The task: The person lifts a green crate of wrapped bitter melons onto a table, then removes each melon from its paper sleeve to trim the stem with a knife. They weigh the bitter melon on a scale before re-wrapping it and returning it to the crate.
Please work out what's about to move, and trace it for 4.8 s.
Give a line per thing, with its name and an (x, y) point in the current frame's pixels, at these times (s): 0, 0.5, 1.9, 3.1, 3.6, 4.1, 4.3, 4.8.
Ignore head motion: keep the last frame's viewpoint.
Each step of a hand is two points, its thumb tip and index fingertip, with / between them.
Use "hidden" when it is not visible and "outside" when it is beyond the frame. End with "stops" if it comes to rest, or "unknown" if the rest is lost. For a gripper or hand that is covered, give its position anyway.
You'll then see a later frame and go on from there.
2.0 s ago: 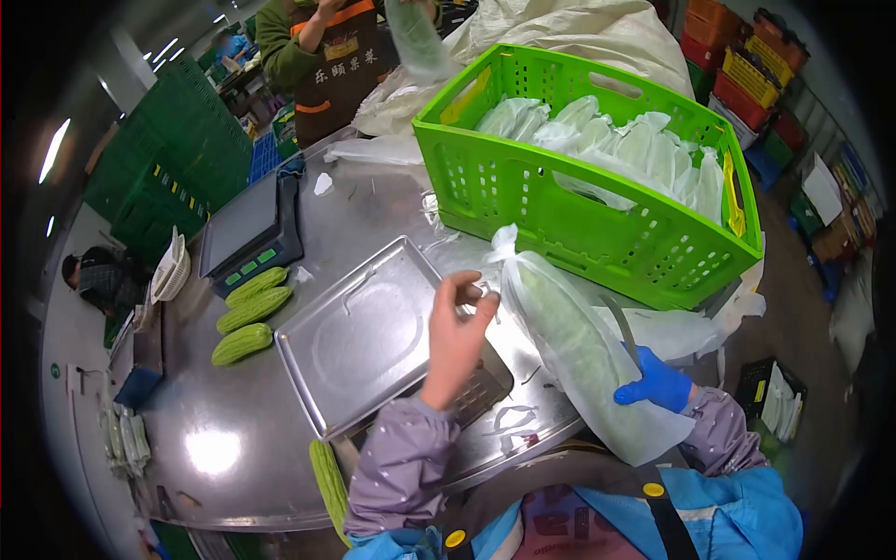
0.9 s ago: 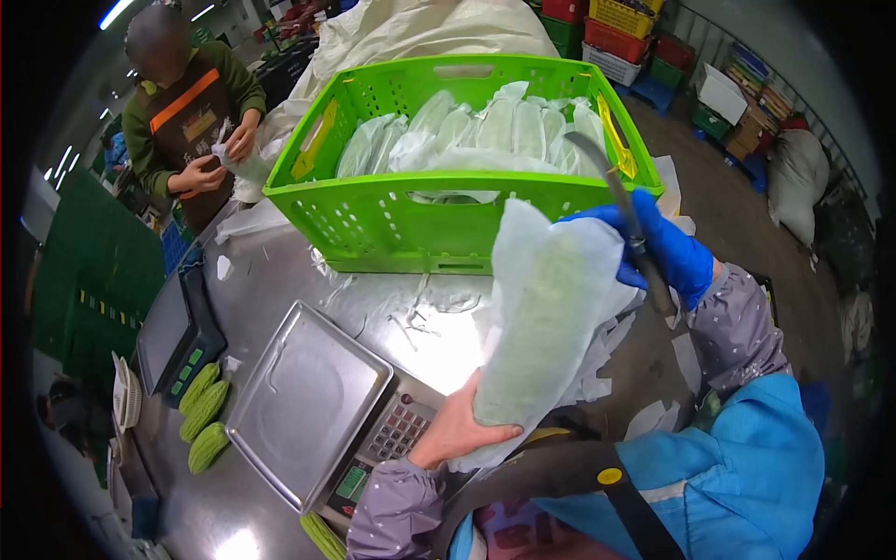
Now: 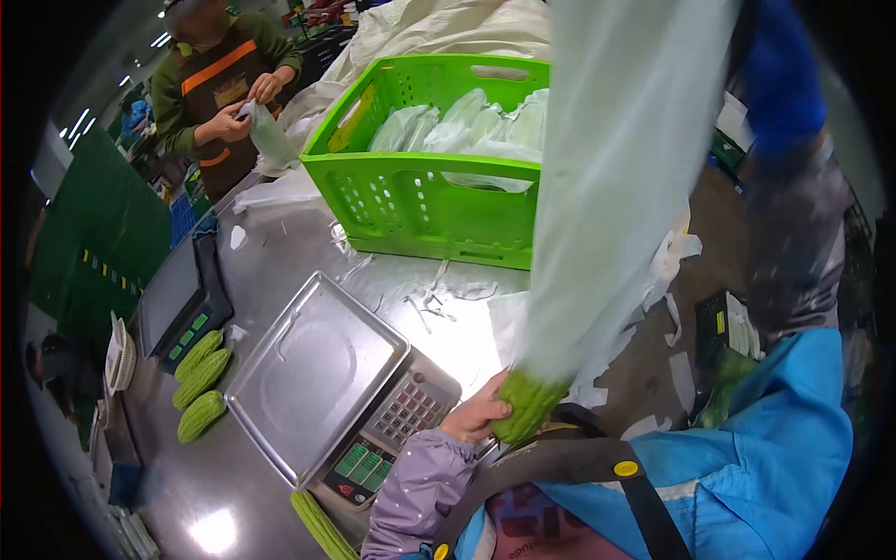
curved knife: hidden hidden (605, 233) (473, 302) (507, 272) (405, 331) (398, 330) (289, 459)
long straight bitter melon: (539, 378) (486, 299) (467, 271) (469, 363) (397, 376) (363, 399) (272, 496) outside
white paper sleeve: (623, 175) (684, 96) (624, 139) (624, 139) (624, 139) (624, 139) hidden hidden
left hand: (505, 409)/(535, 366) (501, 389)/(470, 349) (409, 341)/(386, 314) (491, 384)/(462, 340) (418, 395)/(396, 352) (361, 407)/(359, 372) (235, 511)/(241, 473) outside
right hand: outside (748, 78)/(756, 65) (578, 280)/(548, 236) (515, 289)/(472, 269) (519, 290)/(488, 272) (450, 333)/(413, 324) (416, 367)/(382, 366) (322, 479)/(313, 470)

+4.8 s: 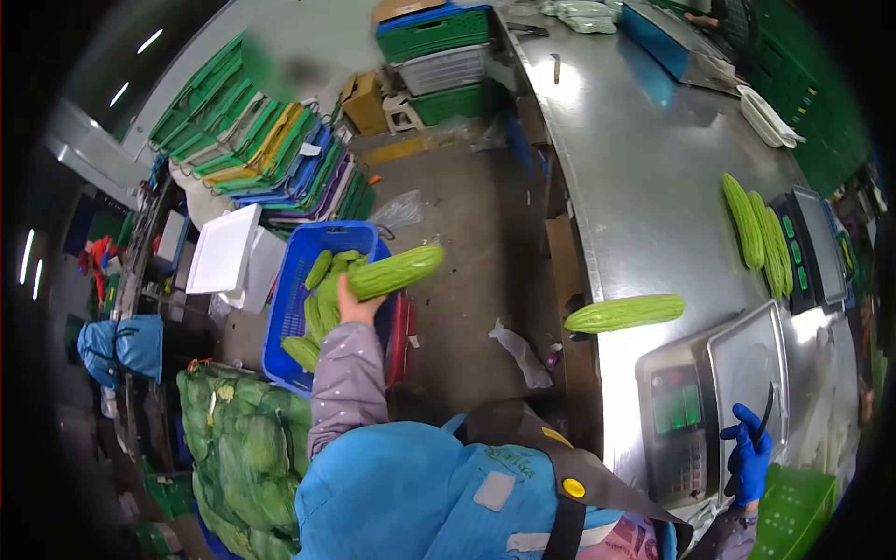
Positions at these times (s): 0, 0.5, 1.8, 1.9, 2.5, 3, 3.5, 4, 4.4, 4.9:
curved knife: (766, 413) hidden hidden hidden hidden hidden hidden hidden outside hidden
curved bitter melon: hidden hidden outside outside outside outside hidden outside (734, 525) (750, 552)
white paper sleeve: hidden hidden outside outside outside hidden hidden outside (747, 526) outside
left hand: (378, 286)/(356, 270) (465, 216)/(469, 212) (759, 486)/(759, 476) (758, 493)/(758, 483) (751, 481)/(751, 473) (747, 484)/(746, 477) (736, 550)/(732, 544) (726, 557)/outside (755, 529)/(738, 555) (755, 512)/(732, 547)
right hand: (741, 427)/(741, 410) (726, 460)/(743, 426) unknown

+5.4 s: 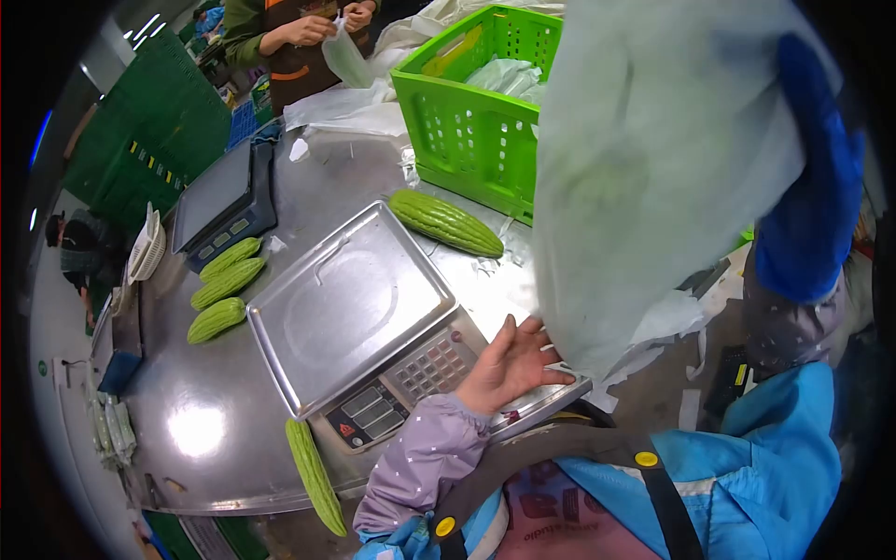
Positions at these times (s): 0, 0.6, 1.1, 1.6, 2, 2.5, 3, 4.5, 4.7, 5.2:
curved knife: (746, 104) (789, 103) (551, 387) (651, 280) hidden hidden hidden (586, 258) (588, 257) (574, 266)
curved bitter melon: (616, 224) (569, 255) (525, 282) (524, 321) (523, 343) (536, 335) (535, 316) (507, 330) (505, 329) (470, 323)
white paper sleeve: (658, 168) (627, 209) (529, 259) (533, 368) (637, 323) (787, 239) (741, 365) hidden hidden hidden
left hand: (502, 313)/(556, 302) (487, 304)/(537, 289) (496, 304)/(537, 292) (488, 328)/(519, 315) (510, 326)/(542, 322) (491, 362)/(533, 341) (491, 357)/(537, 325) (468, 321)/(516, 315) (466, 323)/(513, 316) (431, 336)/(473, 317)
right hand: (765, 58)/(736, 22) (720, 131)/(712, 106) (579, 342)/(531, 329) (583, 280)/(575, 265) (685, 228)/(653, 224) unknown

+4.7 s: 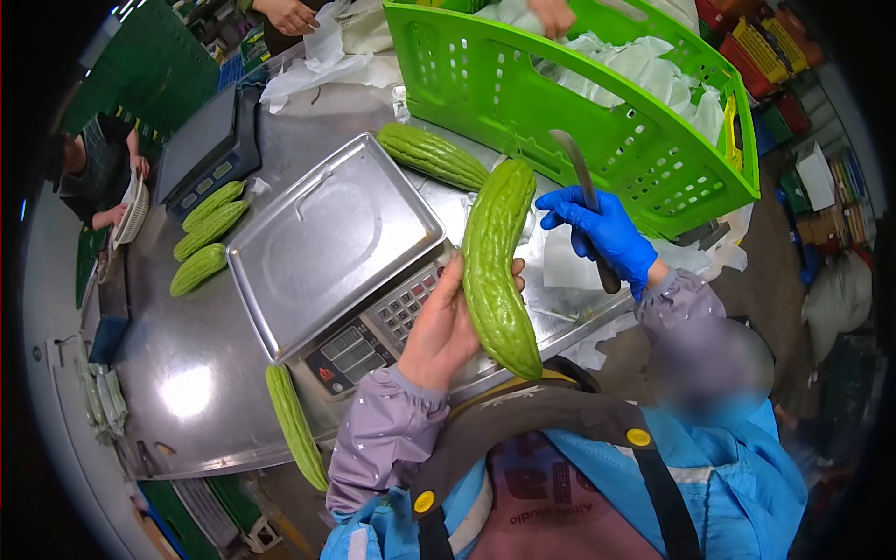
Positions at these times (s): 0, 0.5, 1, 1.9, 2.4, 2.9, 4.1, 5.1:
curved knife: (585, 192) (570, 198) (488, 215) (249, 357) (310, 362) (495, 257) hidden (706, 245)
curved bitter melon: (493, 266) (448, 259) (294, 320) outside hidden hidden hidden hidden
bitter melon in tied paper sleeve: hidden hidden hidden hidden hidden (652, 64) (604, 78) (622, 203)
left hand: (448, 253)/(501, 248) (408, 265)/(456, 246) (271, 346)/(301, 305) outside (250, 540)/(241, 527) (289, 306)/(297, 278) (371, 277)/(376, 255) (467, 255)/(487, 234)
right hand: (563, 205)/(546, 204) (545, 216)/(528, 214) (462, 241)/(450, 242) (282, 388)/(283, 380) (312, 402)/(320, 398) (507, 314)/(475, 324) (597, 106)/(579, 93) (755, 164)/(731, 138)

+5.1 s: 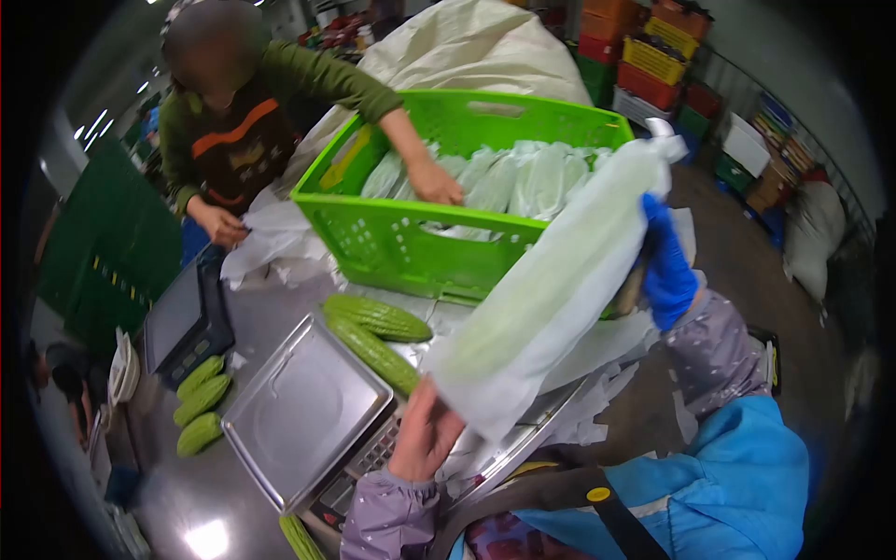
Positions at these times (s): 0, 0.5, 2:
curved knife: (633, 284) (528, 316) (500, 359)
bitter melon in tied paper sleeve: (549, 287) (507, 403) (510, 418)
left hand: (439, 377)/(451, 354) (475, 372)/(459, 319) (434, 385)/(429, 393)
right hand: (646, 194)/(622, 181) (506, 408)/(493, 345) (501, 420)/(489, 379)

